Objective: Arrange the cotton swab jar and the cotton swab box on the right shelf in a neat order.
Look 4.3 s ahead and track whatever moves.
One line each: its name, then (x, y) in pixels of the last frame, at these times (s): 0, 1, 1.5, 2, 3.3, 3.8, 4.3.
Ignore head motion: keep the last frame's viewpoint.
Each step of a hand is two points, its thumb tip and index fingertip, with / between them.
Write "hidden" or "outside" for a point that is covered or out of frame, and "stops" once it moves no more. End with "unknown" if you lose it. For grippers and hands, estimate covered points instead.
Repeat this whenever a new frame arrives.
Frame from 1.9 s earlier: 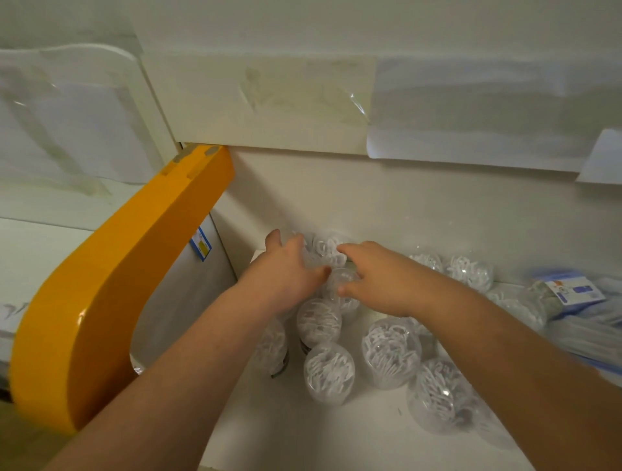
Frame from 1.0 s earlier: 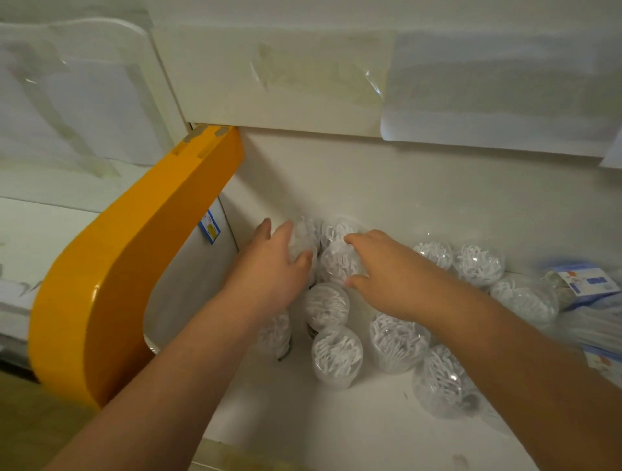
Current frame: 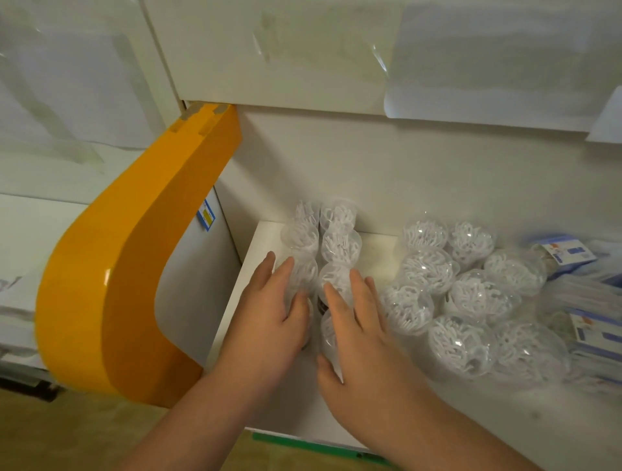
domed clear swab jar: (425, 236) (425, 236) (425, 236) (425, 229) (405, 227) stops
domed clear swab jar: (470, 243) (470, 243) (470, 243) (465, 235) (446, 232) stops
domed clear swab jar: (429, 270) (429, 270) (445, 267) hidden (415, 261) stops
domed clear swab jar: (515, 271) (515, 271) (523, 273) hidden (502, 272) (521, 274) (495, 276)
domed clear swab jar: (481, 296) (481, 296) (481, 296) (481, 296) (497, 312) (518, 318) (509, 324)
domed clear swab jar: (406, 307) (406, 307) hidden hidden (453, 311) (451, 312) (457, 316)
domed clear swab jar: (462, 345) (462, 345) (462, 345) (462, 345) (448, 350) (425, 368) (423, 374)
domed clear swab jar: (530, 353) (530, 353) (530, 353) (530, 353) (545, 366) (541, 388) (541, 388)
left hand: (302, 290)/(299, 252) (324, 303)/(299, 246) (467, 277)/(451, 228) (445, 238)/(435, 207) (530, 367)/(448, 279) (485, 401)/(471, 299) (476, 407)/(489, 303)
right hand: (320, 345)/(325, 275) (334, 372)/(373, 299) (539, 292)/(556, 246) (473, 244)/(490, 231) (490, 340)/(481, 265) (490, 334)/(488, 271) (484, 313)/(490, 256)

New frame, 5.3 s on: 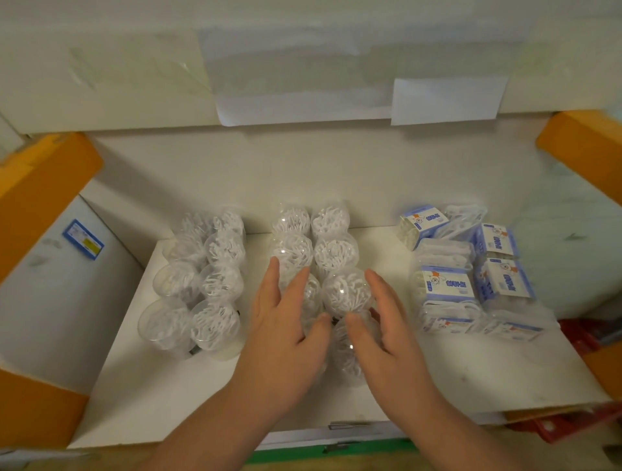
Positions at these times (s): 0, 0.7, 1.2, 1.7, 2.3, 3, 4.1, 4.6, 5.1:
domed clear swab jar: (292, 222) (293, 221) (306, 219) stops
domed clear swab jar: (329, 221) (328, 221) (342, 220) stops
domed clear swab jar: (292, 253) (298, 252) (310, 251) stops
domed clear swab jar: (336, 253) (334, 255) (345, 254) (350, 252) stops
domed clear swab jar: (347, 293) (365, 281) (365, 281) (371, 282) (366, 293) hidden hidden hidden hidden
domed clear swab jar: (301, 295) (317, 285) (317, 285) (318, 287) (315, 291) (309, 293) stops
domed clear swab jar: (303, 350) (300, 353) (300, 353) (303, 354) (315, 340) hidden hidden hidden hidden
domed clear swab jar: (354, 348) (358, 349) (358, 349) (359, 348) (369, 345) (365, 352) stops
blue-labelled swab box: (504, 280) (504, 280) (504, 280) (504, 280) (504, 280) (504, 280) (508, 275) (509, 275) (531, 263)
left hand: (330, 317)/(311, 259) (320, 225)/(280, 202) (326, 229)/(291, 202) (331, 311)/(290, 250) (340, 340)/(315, 275) (450, 303)/(447, 258) (415, 220)/(408, 213) (457, 320)/(451, 245) (458, 332)/(453, 256)
right hand: (349, 315)/(365, 269) (325, 216)/(344, 196) (338, 214)/(358, 194) (362, 311)/(386, 243) (370, 337)/(394, 281) (536, 334)/(549, 296) (491, 278)/(517, 249) (496, 281)/(518, 251) (516, 275)/(537, 237)

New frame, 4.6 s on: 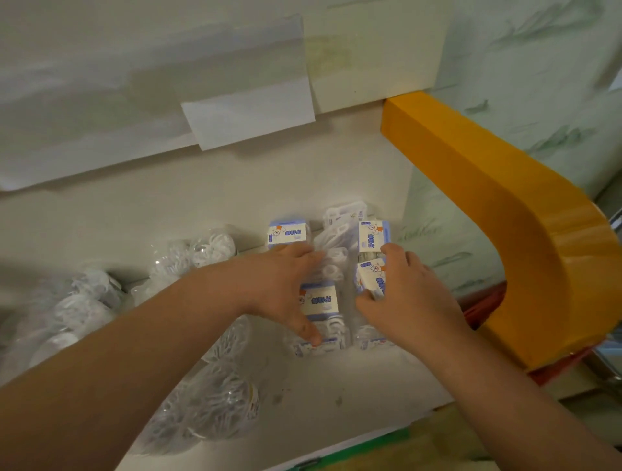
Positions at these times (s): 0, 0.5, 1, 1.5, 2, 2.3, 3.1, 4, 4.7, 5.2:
blue-labelled swab box: (373, 278) (373, 267) (328, 224) (290, 233) (275, 240) (271, 240) (279, 250) (286, 271) stops
blue-labelled swab box: (318, 300) (318, 300) (318, 300) (318, 300) (318, 300) (318, 300) (318, 300) (312, 321) (301, 305) (288, 305)
pair of flat clear swab cases: (313, 271) (313, 271) (313, 271) (313, 271) (313, 271) (315, 281) (354, 279) (365, 301) stops
flat clear swab case: (321, 337) (321, 337) (321, 337) (321, 337) (321, 337) (321, 337) (321, 337) (321, 337) (321, 337) (329, 356)
flat clear swab case: (373, 336) (373, 336) (373, 336) (373, 336) (373, 336) (373, 336) (373, 336) (373, 336) (373, 336) (389, 382)
left hand: (318, 342)/(324, 254) (316, 356)/(324, 267) (318, 366)/(322, 265) (286, 255)/(281, 203) (270, 257)/(268, 229) (263, 255)/(266, 228) (274, 268)/(271, 244) (315, 333)/(328, 305) (300, 310)/(302, 292) (325, 351)/(341, 331)
right hand: (361, 288)/(382, 249) (362, 283)/(380, 236) (323, 241)/(333, 198) (292, 252)/(277, 206) (306, 265)/(312, 224) (332, 285)/(308, 255) (363, 299)/(363, 252) (364, 328)/(368, 275) (368, 413)/(362, 339) (377, 402)/(374, 341)

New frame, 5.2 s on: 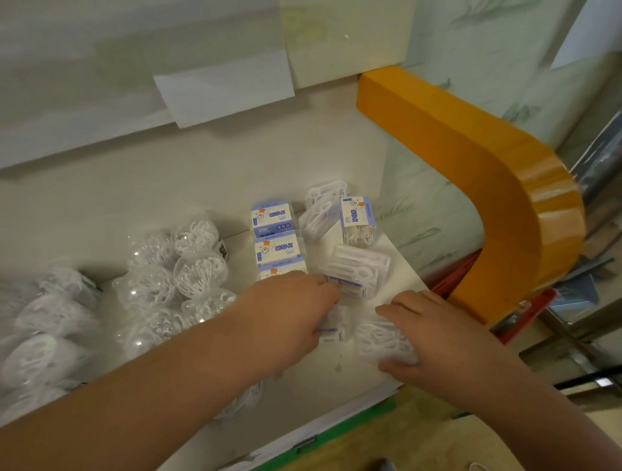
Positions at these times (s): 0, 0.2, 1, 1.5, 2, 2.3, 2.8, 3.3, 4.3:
blue-labelled swab box: (283, 273) (283, 273) (283, 273) (283, 273) (283, 273) (283, 273) (283, 273) (283, 273) (283, 285)
blue-labelled swab box: (358, 218) (358, 218) (358, 218) (358, 218) (357, 215) (354, 211) (397, 270) (383, 353) (323, 338)
pair of flat clear swab cases: (357, 270) (357, 270) (366, 268) hidden hidden hidden hidden (343, 246) (343, 246)
flat clear swab case: (326, 325) (344, 312) (364, 302) (364, 288) hidden hidden hidden (349, 271) (349, 271)
flat clear swab case: (384, 341) (397, 350) (372, 332) (366, 310) (371, 321) (373, 327) (360, 280) (352, 290) (352, 290)
left hand: (322, 321)/(335, 301) (339, 309)/(348, 294) (375, 291)/(362, 252) (361, 332)/(364, 247) (366, 345)/(362, 251) (365, 355)/(362, 257) (359, 298)/(351, 221) (318, 310)/(319, 211) (271, 293)/(277, 232)
right hand: (375, 361)/(366, 307) (400, 377)/(384, 318) (378, 346)/(389, 313) (364, 323)/(368, 274) (351, 226)/(370, 201) (342, 222)/(365, 207) (380, 284)/(412, 217) (362, 386)/(376, 307) (328, 363)/(327, 312)

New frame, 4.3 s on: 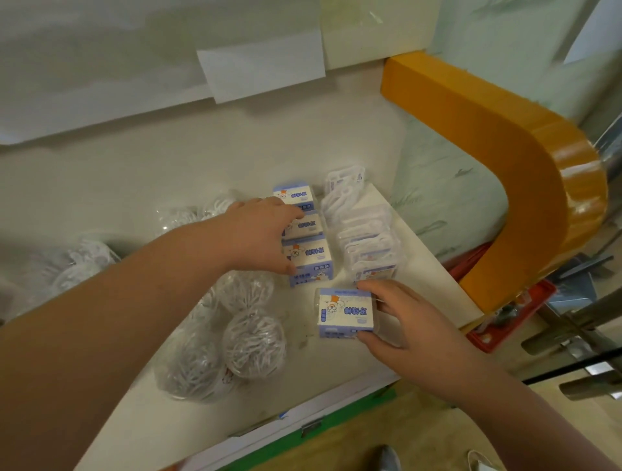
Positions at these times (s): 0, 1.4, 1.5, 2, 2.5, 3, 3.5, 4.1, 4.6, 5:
blue-labelled swab box: (303, 227) (297, 211) (297, 211) (292, 219) (294, 215) (297, 216) (297, 216) (297, 216) (297, 216) hidden
blue-labelled swab box: (309, 260) (313, 237) (315, 237) (315, 240) (314, 237) hidden hidden (307, 240) stops
blue-labelled swab box: (345, 312) (324, 271) (324, 272) (328, 272) (327, 269) (323, 277) (318, 275) stops
pair of flat clear swab cases: (364, 228) (364, 228) (364, 228) (364, 228) (364, 228) (364, 228) (365, 224) (366, 220) (368, 218) (371, 216)
flat clear swab case: (342, 199) (342, 199) (342, 199) (342, 199) (342, 199) (342, 199) (342, 199) (348, 191) (355, 165) (363, 169)
left hand: (296, 267)/(301, 210) (315, 284)/(308, 266) (314, 283)/(307, 266) (316, 282)/(310, 259) (314, 282)/(309, 258) (337, 258)/(318, 246) (381, 285)/(379, 203) (350, 185)/(335, 186) (357, 164)/(344, 163) (353, 169)/(358, 151)
right hand: (355, 331)/(353, 284) (342, 276)/(338, 245) (340, 240)/(330, 213) (272, 202)/(291, 190) (289, 198)/(300, 194) (391, 226)/(389, 204) (381, 277)/(399, 219) (359, 270)/(391, 201) (357, 266)/(386, 194) (370, 224)/(387, 187)

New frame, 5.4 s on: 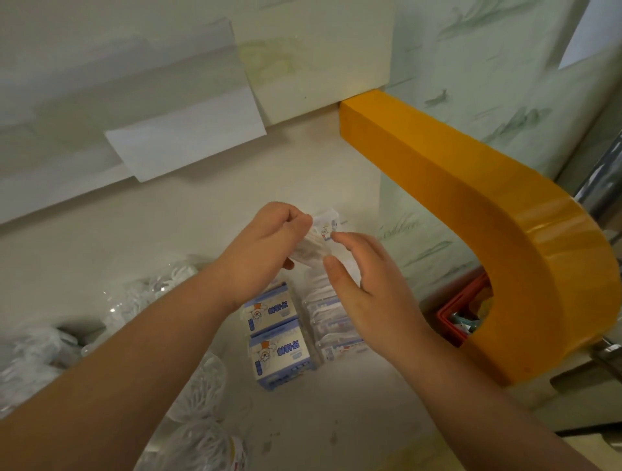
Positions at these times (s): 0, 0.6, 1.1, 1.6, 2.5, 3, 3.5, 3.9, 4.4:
blue-labelled swab box: hidden hidden hidden hidden hidden hidden (267, 276) (266, 277) (256, 284)
pair of flat clear swab cases: (334, 286) (333, 286) (331, 285) (330, 288) (326, 272) (319, 275) (317, 265) (318, 264) (313, 268)
flat clear swab case: (333, 320) (333, 320) (333, 320) (334, 318) (330, 297) (326, 297) (329, 288) (329, 287) (321, 291)
flat clear swab case: (341, 345) (341, 345) (341, 345) (341, 344) (334, 315) (333, 317) (339, 308) (340, 309) (333, 315)
flat clear swab case: (311, 248) (325, 234) (326, 238) (320, 245) (319, 250) (314, 254) (308, 250) stops
left hand: (306, 223)/(314, 229) (315, 238)/(334, 209) (326, 241)/(321, 223) (317, 240)/(314, 230) (332, 300)/(314, 230) (313, 249)/(300, 223) (266, 272)/(244, 257) (264, 274)/(243, 257) (299, 366)/(288, 296)
right hand: (330, 256)/(328, 232) (345, 281)/(349, 254) (350, 283)/(352, 258) (342, 288)/(348, 249) (322, 321)/(332, 258) (325, 295)/(340, 242) (319, 234)/(323, 215) (331, 230)/(325, 220) (330, 321)/(324, 275)

